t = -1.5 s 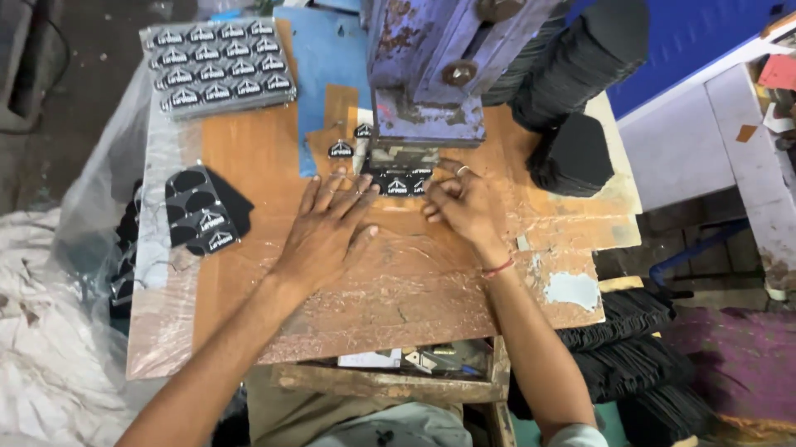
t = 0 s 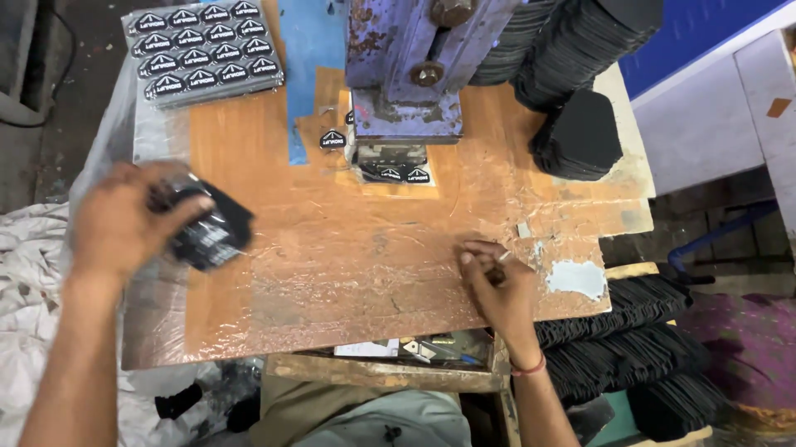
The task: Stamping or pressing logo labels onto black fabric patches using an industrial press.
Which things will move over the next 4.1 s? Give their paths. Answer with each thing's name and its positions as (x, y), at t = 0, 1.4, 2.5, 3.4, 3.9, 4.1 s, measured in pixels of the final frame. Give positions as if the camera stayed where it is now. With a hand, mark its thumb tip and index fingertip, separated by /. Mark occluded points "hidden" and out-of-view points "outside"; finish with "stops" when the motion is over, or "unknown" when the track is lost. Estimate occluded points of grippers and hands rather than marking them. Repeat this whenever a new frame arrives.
partly used clear logo sheet: (373, 151) (373, 151) (229, 216) (194, 198) stops
nearly empty clear logo sheet: (180, 223) (499, 259) (543, 257) stops
black fabric patch: (209, 223) (165, 225) hidden hidden hidden hidden
black fabric patch: (391, 171) (391, 171) (227, 210) (195, 198) stops
black fabric patch: (585, 130) (585, 130) (585, 130) (395, 165) stops
left hand: (208, 206)/(182, 173) (206, 227)/(195, 200) (222, 267)/(217, 214) (377, 209)/(367, 164) (378, 214)/(372, 168) (380, 219)/(373, 171)
right hand: (468, 258)/(468, 242) (548, 233)/(555, 225) (608, 183)/(617, 178) (405, 224)/(414, 179) (408, 222)/(416, 171) (407, 214)/(418, 170)

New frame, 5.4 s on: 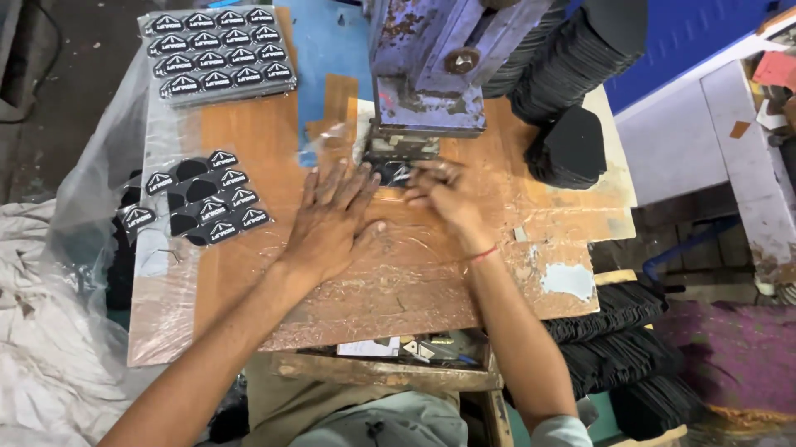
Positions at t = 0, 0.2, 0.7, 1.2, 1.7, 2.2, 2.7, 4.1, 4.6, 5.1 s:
partly used clear logo sheet: (197, 202) (197, 202) (197, 202) (197, 202) (197, 202) (197, 202) (112, 227) (494, 246) (512, 247) (540, 257)
nearly empty clear logo sheet: (354, 155) (360, 141) (354, 138) (354, 138) (354, 138) (354, 138) (354, 138) (354, 138) (326, 130) (273, 252)
black fabric patch: (199, 202) (199, 202) (199, 202) (199, 202) (199, 202) (199, 202) (98, 230) (220, 227) hidden hidden
black fabric patch: (391, 174) (393, 173) (399, 174) (394, 178) (402, 174) (408, 179) (396, 166) (396, 166) (396, 166) (317, 251)
left hand: (381, 225)/(370, 178) (385, 225)/(374, 176) (384, 225)/(375, 176) (385, 228)/(373, 175) (388, 227)/(378, 171) (388, 230)/(379, 176) (132, 244)/(88, 221) (243, 237)/(234, 205) (347, 188)/(345, 137) (262, 298)/(279, 254)
right hand: (414, 178)/(406, 165) (416, 165)/(422, 157) (420, 189)/(434, 192) (405, 219)/(414, 181) (405, 218)/(418, 176) (408, 222)/(421, 178) (461, 284)/(456, 270) (539, 260)/(542, 249) (557, 244)/(572, 229) (573, 189)/(588, 187)

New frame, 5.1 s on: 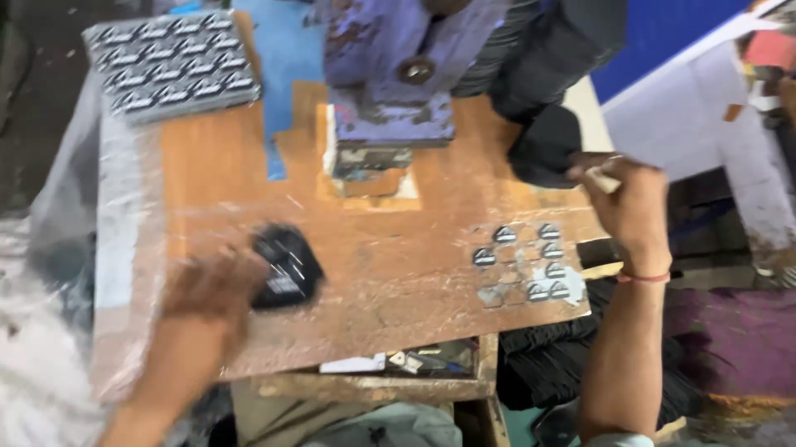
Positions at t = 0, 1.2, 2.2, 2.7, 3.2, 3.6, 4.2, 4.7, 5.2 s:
partly used clear logo sheet: (522, 263) (522, 263) (352, 159) (356, 144) (357, 142) (355, 138) (347, 140) stops
nearly empty clear logo sheet: (243, 267) (156, 215) (156, 215) (156, 215) (156, 215) (156, 215) (231, 248) (289, 287) (444, 364)
black fabric patch: (284, 266) (199, 220) (199, 220) (199, 220) (199, 220) (199, 220) (258, 246) (329, 260) (324, 235)
black fabric patch: (550, 145) (375, 174) (369, 181) (373, 178) stops
left hand: (240, 312)/(255, 267) (364, 224)/(355, 178) (359, 231)/(350, 186) (364, 228)/(347, 176) (367, 226)/(348, 174) (366, 225)/(350, 174) (245, 230)/(231, 210) (315, 208)/(311, 219) (367, 253)/(363, 232)
right hand: (558, 184)/(575, 182) (391, 227)/(401, 190) (417, 176)/(413, 156) (422, 165)/(418, 154) (421, 165)/(418, 156) (419, 162)/(418, 155) (436, 263)/(430, 253) (328, 251)/(330, 242) (459, 375)/(459, 366)

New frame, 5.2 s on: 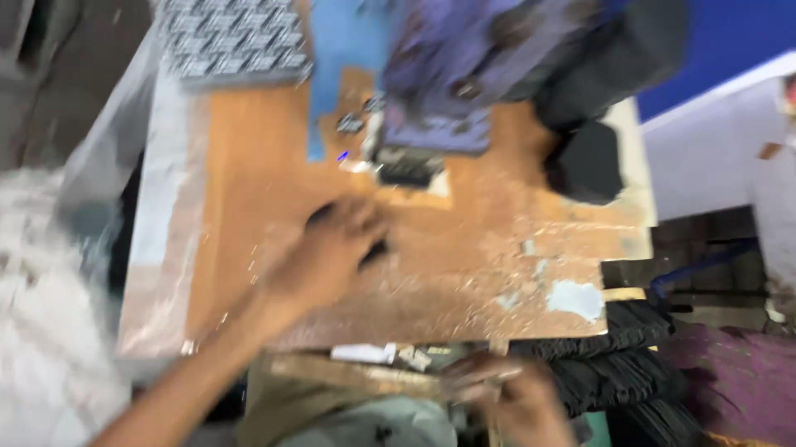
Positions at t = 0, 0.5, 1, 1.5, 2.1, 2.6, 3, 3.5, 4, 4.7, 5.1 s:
partly used clear logo sheet: (376, 134) (376, 134) (366, 147) (218, 184) (192, 199) stops
full clear logo sheet: (236, 37) (236, 37) (236, 37) (236, 37) (236, 37) (236, 37) (220, 52) (423, 288) (446, 219) (441, 201) (441, 199)
black fabric patch: (348, 233) (128, 187) hidden hidden hidden hidden hidden hidden hidden hidden hidden
black fabric patch: (405, 174) (405, 174) (396, 181) (236, 207) (214, 218) stops
black fabric patch: (590, 161) (590, 161) (590, 161) (598, 169) (400, 179) (404, 186) (401, 183) stops
left hand: (388, 256)/(386, 235) (162, 186)/(133, 148) (352, 185)/(372, 166) (202, 246)/(207, 203) (381, 223)/(376, 172) (383, 235)/(377, 191) (235, 97)/(221, 57) (392, 342)/(405, 304) (381, 226)/(382, 183) (389, 232)/(387, 189) (387, 233)/(389, 189)
right hand: (464, 391)/(466, 382) (454, 310)/(455, 301) (597, 235)/(638, 204) (630, 191)/(627, 189) (403, 240)/(421, 186) (415, 235)/(427, 198) (435, 303)/(443, 273) (448, 310)/(449, 290) (479, 229)/(477, 222) (471, 209)/(470, 190) (473, 208)/(472, 188)

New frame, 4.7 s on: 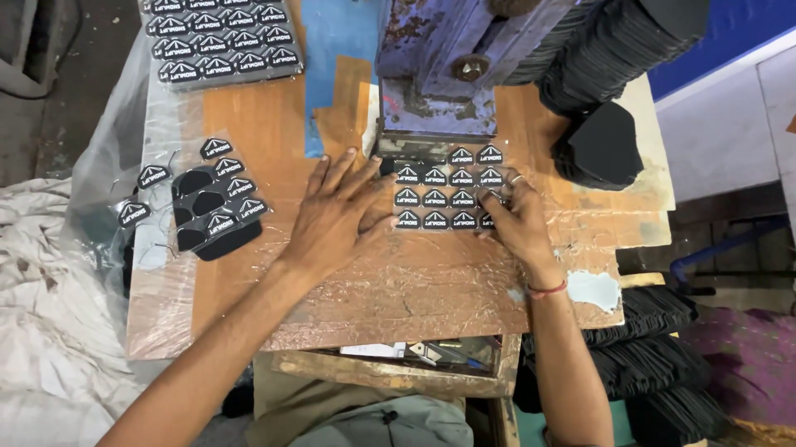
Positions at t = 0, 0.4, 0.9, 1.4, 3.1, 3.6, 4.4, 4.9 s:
partly used clear logo sheet: (193, 192) (193, 192) (193, 192) (119, 214) (539, 228) (555, 252) stops
full clear logo sheet: (448, 186) (447, 185) (446, 189) (445, 189) (445, 189) (403, 215) (222, 248) (222, 248)
black fabric patch: (216, 216) (216, 216) (216, 216) (142, 237) hidden hidden hidden hidden
black fabric patch: (400, 168) (401, 170) (402, 172) (403, 168) (403, 168) (356, 155) (167, 198) (167, 198)
black fabric patch: (604, 143) (604, 143) (604, 143) (604, 143) (604, 143) (606, 150) (406, 173) (408, 167)
left hand: (394, 222)/(389, 177) (391, 223)/(391, 178) (392, 225)/(391, 181) (151, 206)/(104, 181) (314, 173)/(285, 122) (369, 199)/(362, 160) (355, 208)/(323, 144) (393, 223)/(382, 172)
right hand: (478, 193)/(477, 173) (480, 192)/(479, 172) (480, 192)/(476, 170) (512, 271)/(511, 253) (572, 246)/(579, 233) (604, 200)/(629, 167) (410, 249)/(426, 187) (417, 220)/(426, 178)

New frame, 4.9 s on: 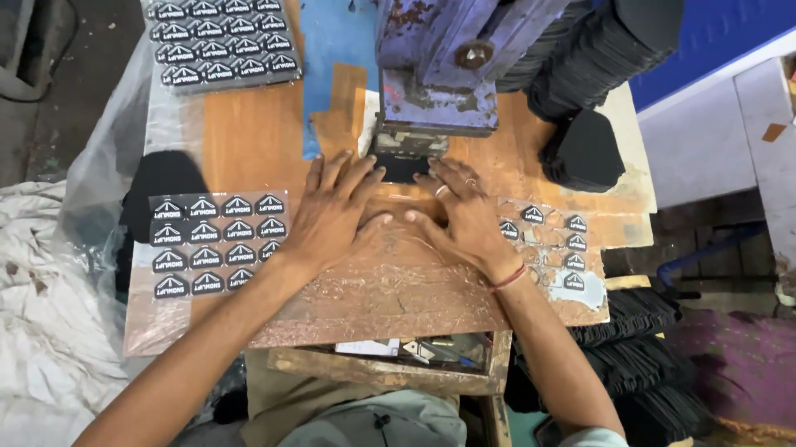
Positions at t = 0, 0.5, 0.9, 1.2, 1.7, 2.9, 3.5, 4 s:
partly used clear logo sheet: (542, 248) (588, 283) (350, 195) (361, 186) stops
full clear logo sheet: (219, 243) (219, 243) (219, 243) (219, 243) (219, 243) (387, 290) (437, 343) (499, 254)
black fabric patch: (165, 194) (165, 194) (165, 194) (165, 194) (165, 194) (327, 251) (349, 229) (119, 192)
left hand: (387, 223)/(376, 173) (383, 223)/(375, 176) (369, 220)/(370, 181) (370, 216)/(375, 172) (370, 213)/(378, 172) (341, 262)/(341, 233) (363, 218)/(358, 199) (93, 231)/(50, 219)
right hand: (409, 220)/(419, 179) (616, 288)/(620, 277) (407, 211)/(407, 189) (413, 201)/(417, 171) (416, 208)/(419, 176) (408, 279)/(411, 252) (477, 311)/(478, 304) (541, 238)/(558, 218)

